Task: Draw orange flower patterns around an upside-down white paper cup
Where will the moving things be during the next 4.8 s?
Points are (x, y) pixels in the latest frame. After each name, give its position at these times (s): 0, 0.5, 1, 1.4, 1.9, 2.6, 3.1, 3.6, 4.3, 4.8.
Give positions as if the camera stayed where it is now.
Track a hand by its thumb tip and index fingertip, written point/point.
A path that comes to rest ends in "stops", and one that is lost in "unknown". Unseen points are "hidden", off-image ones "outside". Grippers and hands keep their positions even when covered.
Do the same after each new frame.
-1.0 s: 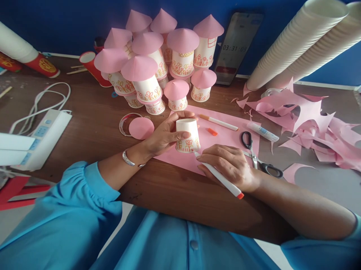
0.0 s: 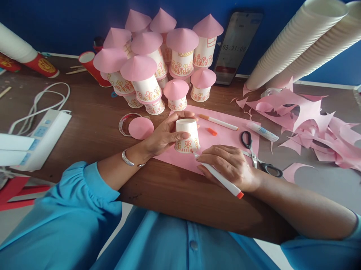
left hand: (191, 136)/(192, 116) (191, 134)/(192, 116) (190, 135)/(193, 116) (184, 132)/(190, 118) (189, 132)/(186, 115) (191, 134)/(193, 116) stops

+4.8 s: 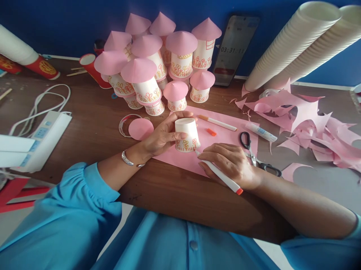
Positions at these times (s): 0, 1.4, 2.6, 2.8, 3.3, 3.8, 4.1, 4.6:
white marker with orange end: (219, 173) (219, 176) (221, 175) (219, 173) (220, 174) (220, 176) (224, 173) (219, 147)
left hand: (189, 136)/(192, 116) (189, 134)/(191, 117) (189, 134)/(191, 118) (188, 133)/(191, 118) (187, 133)/(190, 118) (185, 133)/(189, 117) (182, 132)/(187, 114) (182, 134)/(190, 114)
right hand: (202, 159)/(198, 160) (200, 162)/(198, 161) (202, 160)/(200, 160) (201, 160)/(198, 159) (202, 161)/(198, 160) (201, 162)/(198, 163) (206, 163)/(201, 159) (197, 158)/(202, 137)

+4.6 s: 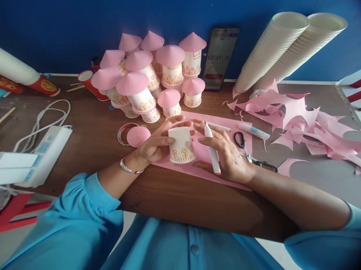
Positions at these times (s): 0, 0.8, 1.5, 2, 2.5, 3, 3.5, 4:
white paper cup with flower drawings: (181, 145) (191, 136) (185, 128) (185, 129) (185, 132) (186, 132) stops
white marker with orange end: (212, 149) (218, 138) (221, 180) (220, 181) (221, 180) (221, 175) (221, 172) (219, 169)
left hand: (177, 139)/(183, 119) (189, 158)/(194, 129) (185, 145)/(190, 119) (186, 147)/(190, 119) (188, 152)/(190, 121) (191, 152)/(191, 121) (194, 155)/(196, 122) (196, 155)/(196, 123)
right hand: (193, 161)/(195, 141) (198, 153)/(208, 124) (208, 198)/(196, 163) (202, 170)/(202, 170) (201, 168)/(202, 170) (203, 164)/(201, 164) (203, 160)/(201, 160) (201, 158)/(200, 157)

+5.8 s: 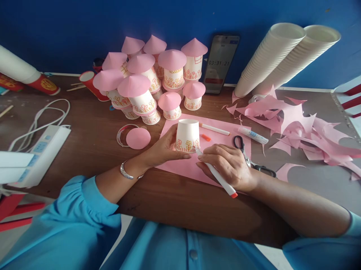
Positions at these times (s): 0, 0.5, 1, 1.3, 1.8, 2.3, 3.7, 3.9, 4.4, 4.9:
white marker with orange end: (217, 173) (220, 182) (221, 172) (221, 173) (217, 179) (217, 176) (220, 173) (220, 173) (219, 172) (219, 171)
left hand: (195, 158)/(195, 126) (193, 159)/(195, 125) (186, 154)/(192, 125) (186, 154)/(191, 124) (191, 158)/(196, 126) (193, 158)/(197, 126) (185, 152)/(192, 130) (185, 152)/(193, 133) (188, 154)/(194, 137) (186, 154)/(195, 133)

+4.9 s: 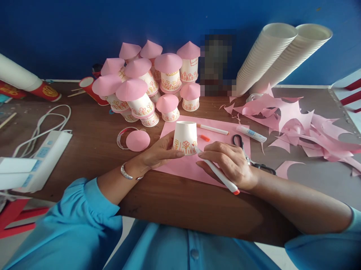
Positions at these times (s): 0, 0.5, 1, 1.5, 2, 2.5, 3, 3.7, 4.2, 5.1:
white marker with orange end: (217, 170) (216, 171) (215, 173) (221, 178) (221, 153) (212, 160) (219, 180) (213, 180) (217, 176) (216, 174)
left hand: (185, 154)/(193, 134) (186, 155)/(195, 133) (185, 153)/(195, 132) (183, 152)/(192, 130) (181, 151)/(188, 122) (190, 164)/(200, 134) (194, 161)/(197, 131) (193, 162)/(193, 131) (190, 160)/(194, 129) (180, 153)/(190, 127)
right hand: (200, 161)/(199, 158) (200, 161)/(199, 158) (198, 163)/(196, 161) (200, 175)/(201, 165) (203, 153)/(202, 150) (208, 157)/(197, 159) (203, 175)/(193, 160) (199, 169)/(198, 171) (204, 168)/(201, 168) (203, 165)/(198, 164)

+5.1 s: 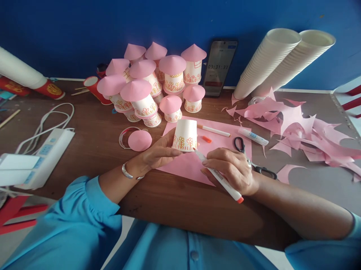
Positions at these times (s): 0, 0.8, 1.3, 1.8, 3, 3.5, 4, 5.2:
white marker with orange end: (218, 176) (217, 177) (216, 175) (215, 175) (220, 175) (216, 161) (221, 185) (218, 159)
left hand: (182, 154)/(192, 129) (190, 159)/(196, 131) (190, 161)/(194, 133) (191, 161)/(195, 133) (189, 158)/(196, 129) (188, 156)/(195, 130) (192, 164)/(195, 128) (189, 161)/(193, 128)
right hand: (205, 166)/(201, 165) (203, 166)/(200, 167) (202, 164)/(200, 165) (202, 164)/(200, 164) (207, 170)/(202, 164) (208, 157)/(198, 153) (203, 170)/(199, 171) (206, 157)/(205, 152)

